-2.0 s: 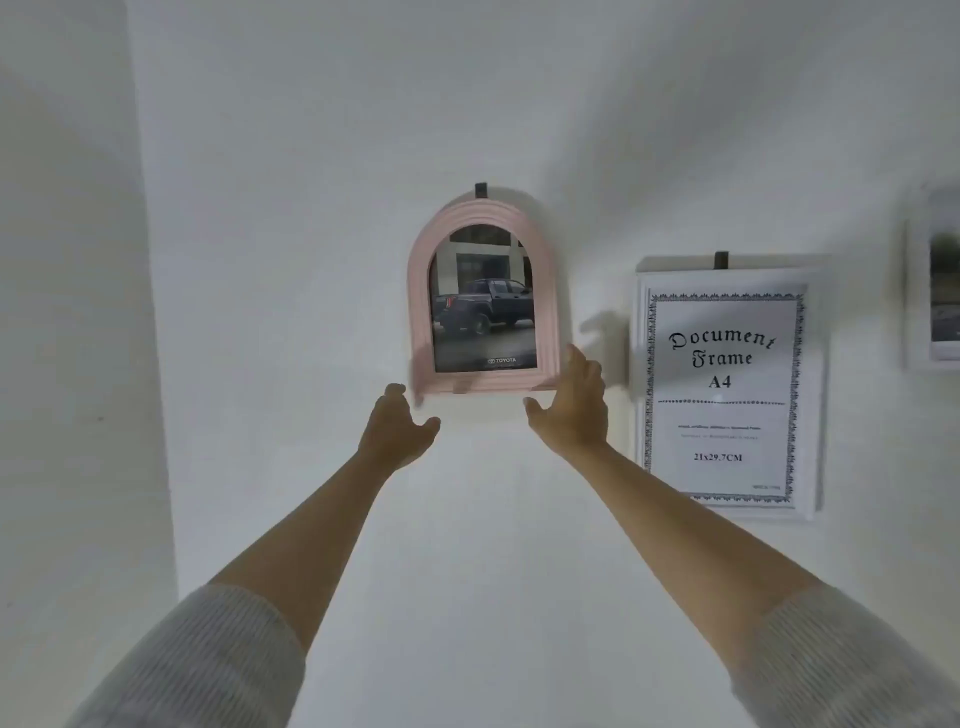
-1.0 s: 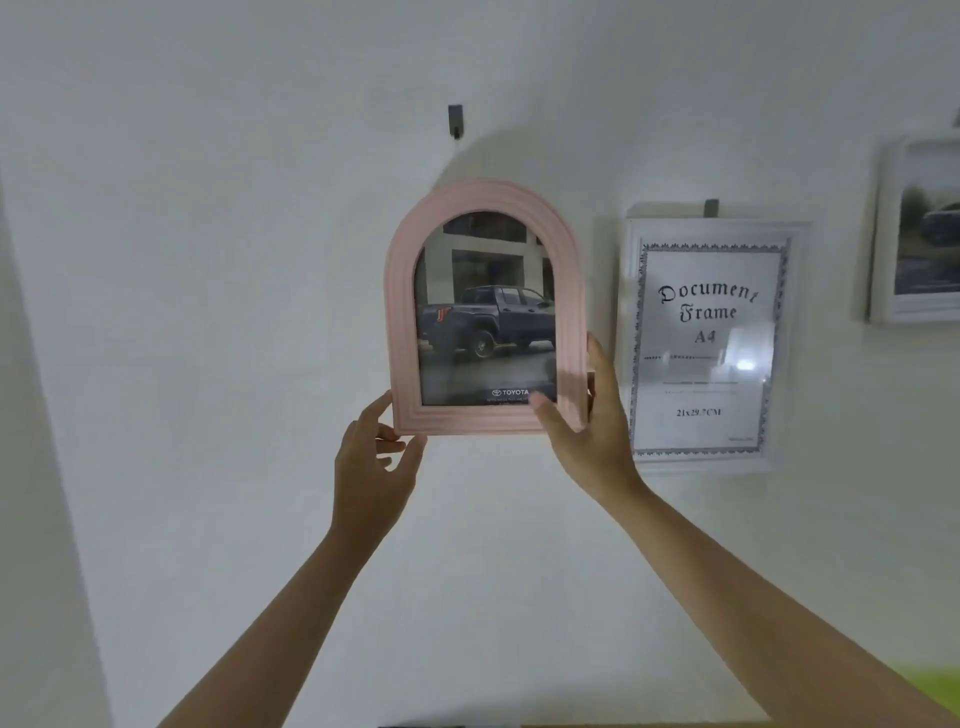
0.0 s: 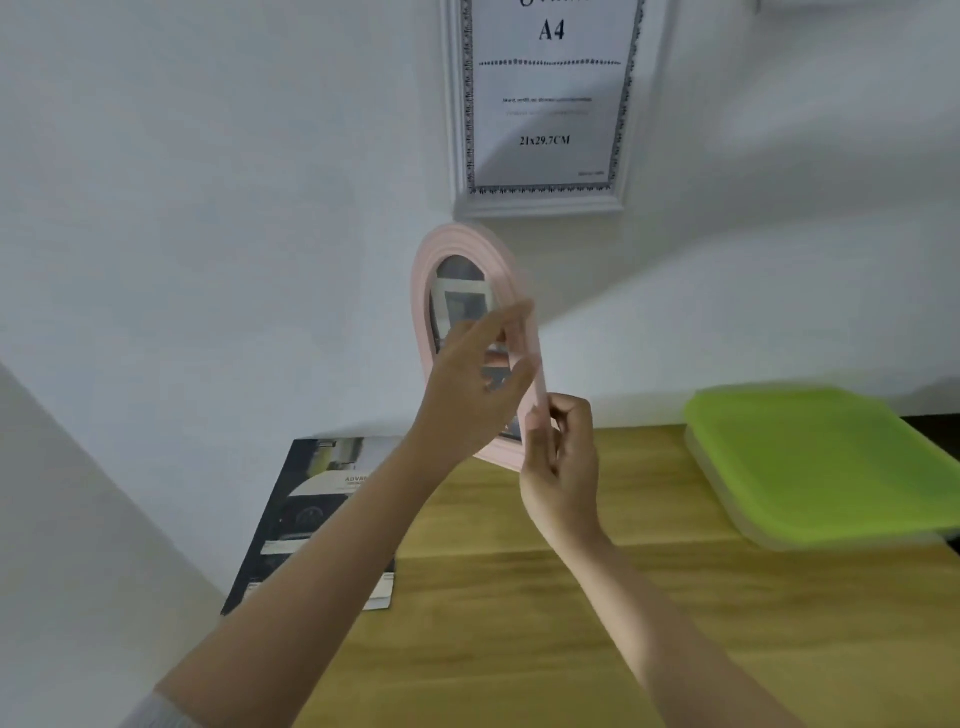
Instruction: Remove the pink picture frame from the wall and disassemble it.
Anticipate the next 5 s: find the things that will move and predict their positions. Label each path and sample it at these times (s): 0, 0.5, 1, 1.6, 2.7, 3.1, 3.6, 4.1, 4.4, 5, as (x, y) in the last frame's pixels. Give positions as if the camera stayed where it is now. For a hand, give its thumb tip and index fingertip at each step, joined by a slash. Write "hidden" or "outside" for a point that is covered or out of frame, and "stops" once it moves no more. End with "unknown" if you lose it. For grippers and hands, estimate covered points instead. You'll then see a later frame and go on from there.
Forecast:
pink arched picture frame: (477, 342) (508, 446) (528, 501) (547, 568) (544, 567) (544, 567) (546, 568) (547, 561) stops
brown arched backing board: hidden hidden (525, 499) (545, 568) (544, 567) (544, 567) (546, 568) (547, 547) stops
left hand: (537, 357)/(532, 303) (507, 412)/(493, 377) (452, 484)/(453, 455) (528, 672)/(476, 579) (531, 657)/(473, 585) (524, 651)/(472, 582) (523, 646)/(471, 586) (525, 646)/(488, 575) (517, 644)/(490, 576) (512, 641)/(483, 576)
right hand: (537, 413)/(534, 408) (583, 466)/(545, 459) (574, 514)/(588, 478) (587, 592)/(611, 557) (562, 521)/(566, 499) (527, 496)/(534, 481) (525, 503)/(536, 481) (535, 488)/(538, 456) (552, 485)/(552, 447) (596, 595)/(612, 546)

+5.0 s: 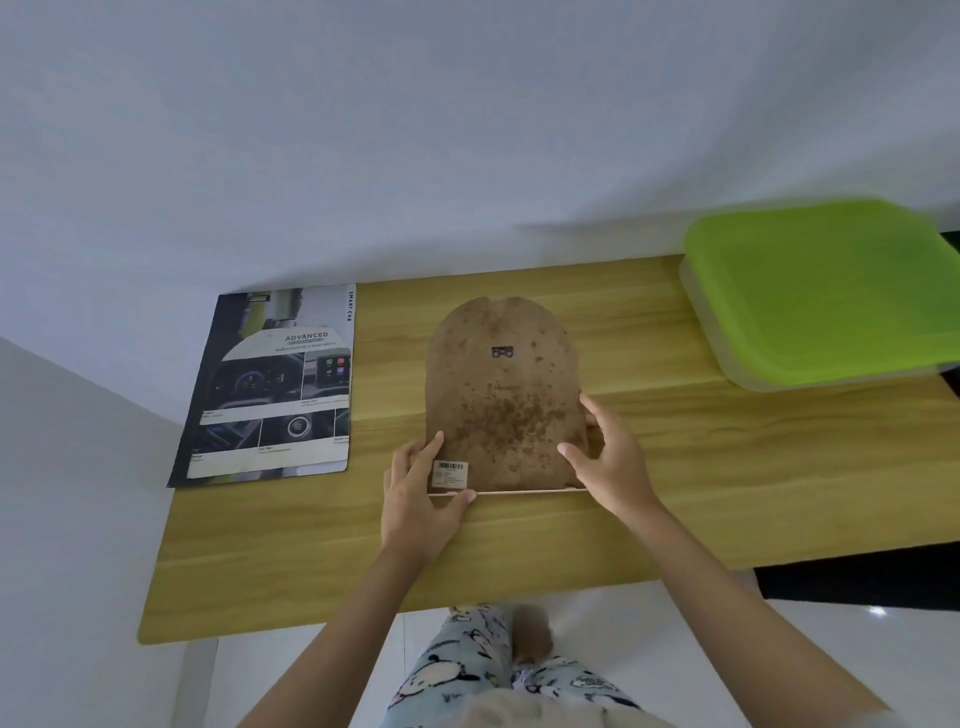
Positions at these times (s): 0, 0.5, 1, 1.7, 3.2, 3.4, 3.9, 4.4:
pink arched picture frame: (506, 410) (469, 385) stops
brown arched backing board: (506, 398) (471, 369) (605, 358) (630, 376) stops
arched dark truck picture with stained white back: hidden hidden (453, 399) (453, 399) (477, 395) (478, 393) (521, 402) (723, 496)
left hand: (471, 491)/(440, 432) (440, 453)/(403, 397) (584, 430)/(540, 373) (618, 440)/(578, 405) (443, 445)/(415, 408) (444, 445)/(415, 404) (453, 433)/(444, 398) (693, 516)/(684, 483)
right hand: (560, 444)/(581, 395) (527, 405)/(548, 364) (666, 396)/(681, 362) (697, 417)/(696, 398) (514, 381)/(530, 343) (529, 394)/(535, 357) (591, 406)/(599, 360) (842, 499)/(833, 468)

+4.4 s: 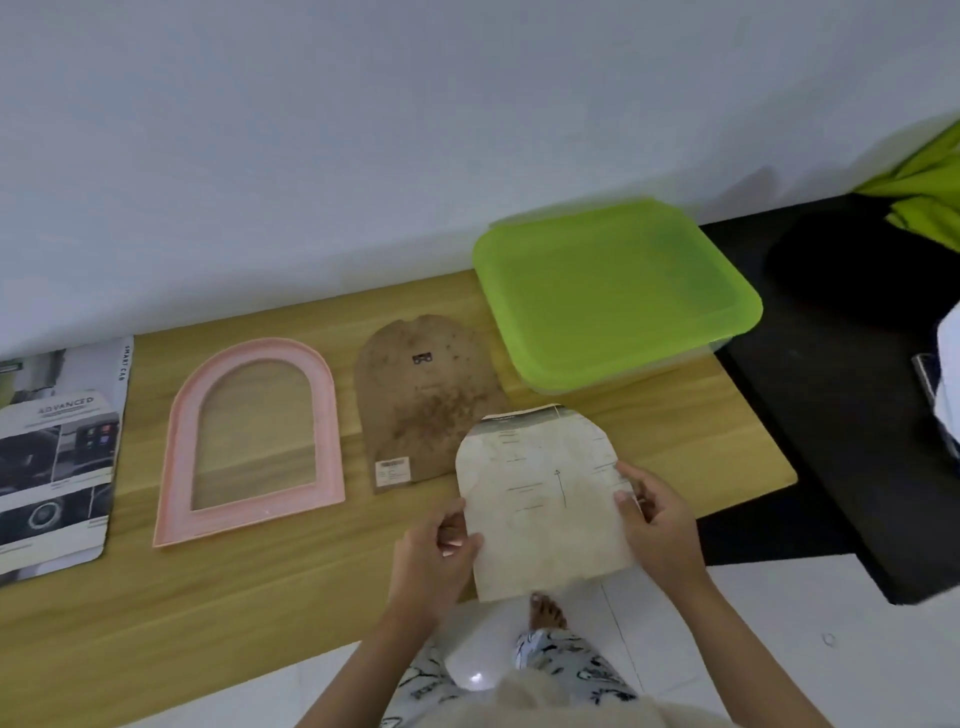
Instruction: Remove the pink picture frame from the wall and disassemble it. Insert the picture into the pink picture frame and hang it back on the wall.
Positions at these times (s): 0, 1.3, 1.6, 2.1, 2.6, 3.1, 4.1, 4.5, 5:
arched dark truck picture with stained white back: (543, 501) (628, 450) stops
arched silver truck picture with dashboard photos on back: (38, 477) (38, 477) (38, 477) (38, 477) (38, 477) (4, 487) (257, 438) (263, 441) (250, 439)
left hand: (479, 537)/(471, 504) (446, 525)/(439, 503) (161, 581)/(150, 563) outside outside outside (194, 513)/(178, 488) (186, 513)/(172, 490) (194, 506)/(185, 490)
right hand: (619, 493)/(613, 463) (530, 460)/(524, 432) (291, 503)/(274, 478) (57, 476)/(66, 440) (62, 445)/(97, 388) (61, 399)/(54, 379) (290, 359)/(291, 338) (300, 371)/(307, 351) (316, 359)/(325, 348)

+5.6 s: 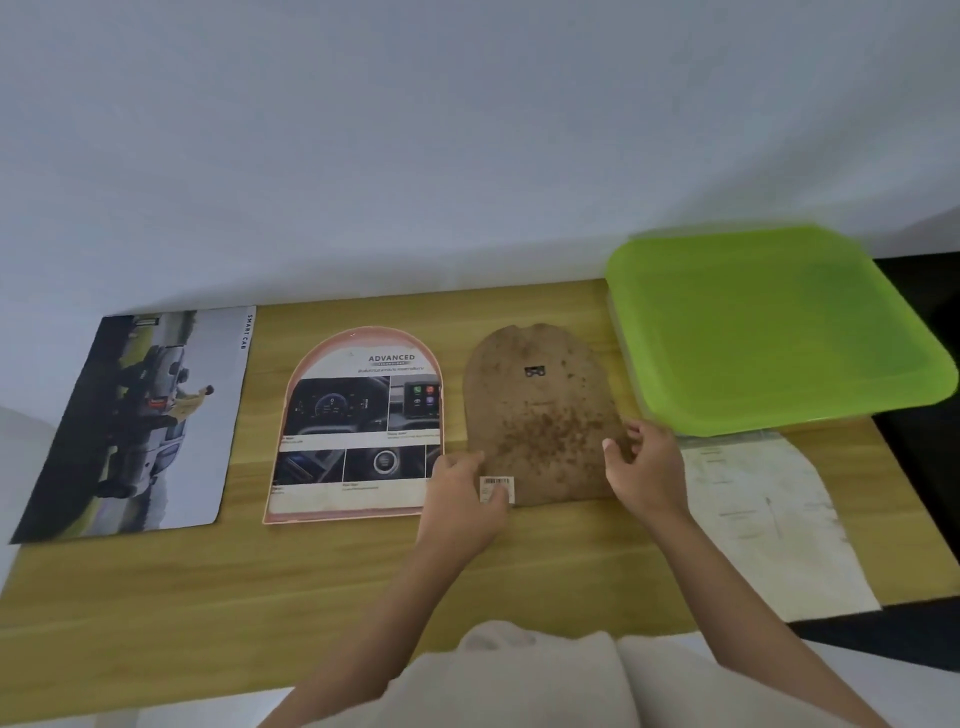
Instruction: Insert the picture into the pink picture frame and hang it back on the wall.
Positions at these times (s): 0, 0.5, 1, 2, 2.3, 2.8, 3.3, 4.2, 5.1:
pink arched picture frame: (360, 428) (360, 428) (360, 428) (358, 424) (359, 425) (355, 425) (348, 429) (207, 388) (200, 358)
brown arched backing board: (543, 416) (549, 421) (450, 426) (377, 424) (378, 425) (377, 424) (375, 428) (307, 384) hidden
arched silver truck picture with dashboard photos on back: (360, 432) (360, 432) (360, 432) hidden hidden hidden hidden hidden (199, 354)
left hand: (501, 480)/(481, 446) (494, 477)/(493, 444) (373, 493)/(362, 440) (288, 485)/(284, 446) (285, 487)/(288, 446) (302, 498)/(287, 448) (284, 493)/(282, 448) (231, 464)/(217, 404) (158, 462)/(140, 396)
right hand: (607, 440)/(626, 422) (609, 437)/(635, 422) (503, 444)/(534, 422) (413, 451)/(446, 415) (411, 468)/(443, 418) (392, 480)/(439, 419) (383, 470)/(436, 422) (214, 355)/(274, 268) (330, 341)/(338, 285)

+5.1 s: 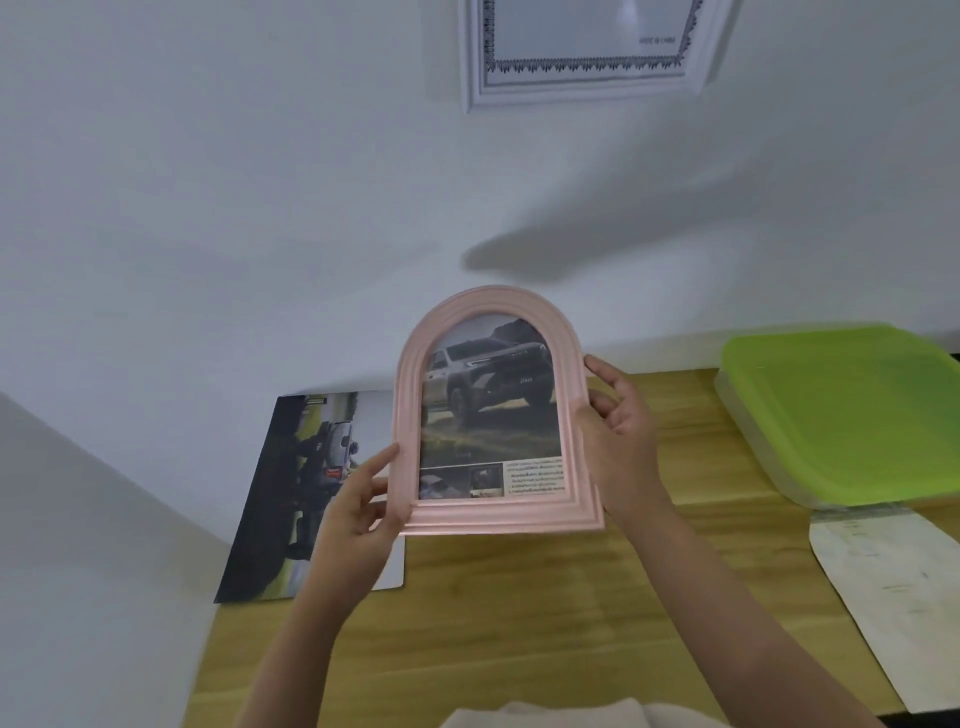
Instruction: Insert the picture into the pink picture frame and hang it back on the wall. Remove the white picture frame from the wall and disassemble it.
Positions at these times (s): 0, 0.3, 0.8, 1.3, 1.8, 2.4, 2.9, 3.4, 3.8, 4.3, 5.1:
pink arched picture frame: (492, 411) (392, 213) outside outside outside outside outside outside outside outside hidden
arched silver truck picture with dashboard photos on back: (489, 408) (391, 210) outside outside outside outside outside outside outside outside hidden
white A4 document frame: (593, 27) (593, 27) (593, 27) (593, 27) (593, 27) (593, 27) (593, 27) outside outside (578, 239) (553, 414)
left hand: (410, 508)/(405, 448) (304, 356)/(263, 269) outside outside outside outside (437, 63)/outside (463, 80)/outside (443, 98)/outside (451, 388)/(451, 325) (571, 326)/(575, 278)
right hand: (572, 403)/(579, 358) (510, 207)/(519, 142) outside outside outside outside outside (666, 9)/outside outside (698, 264)/(746, 183) (553, 438)/(559, 386)

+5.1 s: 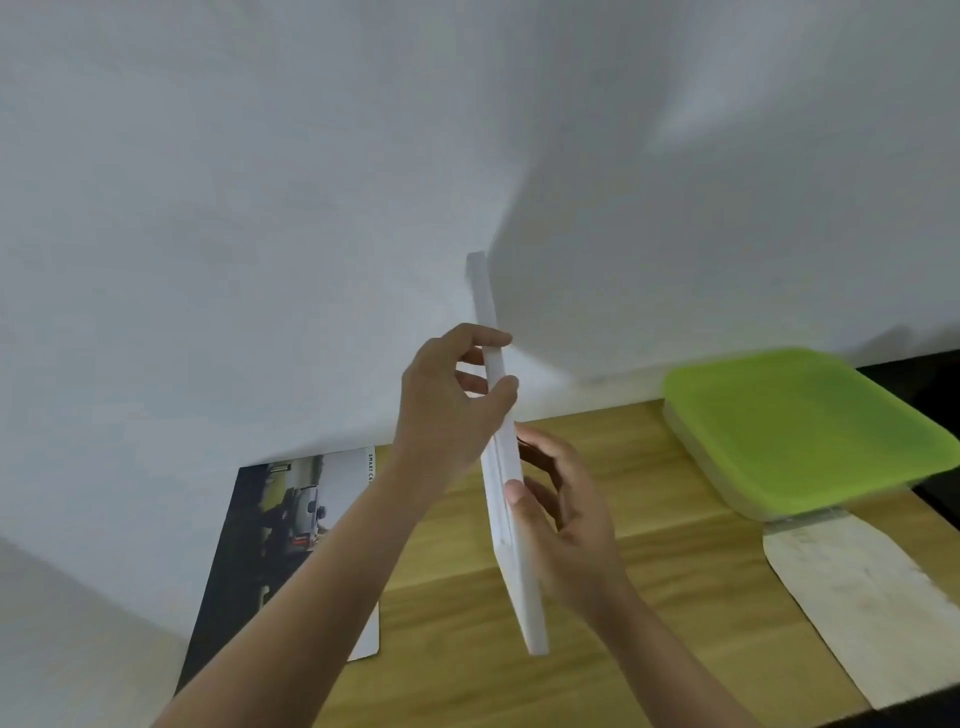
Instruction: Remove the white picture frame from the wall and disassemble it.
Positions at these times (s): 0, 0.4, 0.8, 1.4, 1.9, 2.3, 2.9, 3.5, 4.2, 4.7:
white A4 document frame: (504, 458) (484, 475) (458, 495) (493, 525) (481, 531) (475, 530) (483, 532) (484, 530) (454, 540) (454, 540)
brown rectangular backing board: hidden (488, 475) (459, 495) (493, 526) (481, 532) (475, 530) (479, 528) (480, 506) (583, 495) (637, 498)
left hand: (513, 378)/(512, 336) (410, 409)/(419, 372) (366, 440)/(376, 408) (430, 584)/(417, 528) (459, 671)/(406, 560) (463, 660)/(406, 558) (466, 660)/(405, 559) (458, 646)/(404, 544) (575, 610)/(513, 519) (637, 601)/(596, 552)
right hand: (507, 480)/(508, 432) (571, 472)/(585, 437) (531, 511)/(548, 472) (555, 547)/(565, 504) (529, 545)/(545, 514) (530, 539)/(545, 512) (533, 544)/(546, 519) (544, 538)/(556, 510) (645, 508)/(649, 481) (690, 535)/(691, 503)

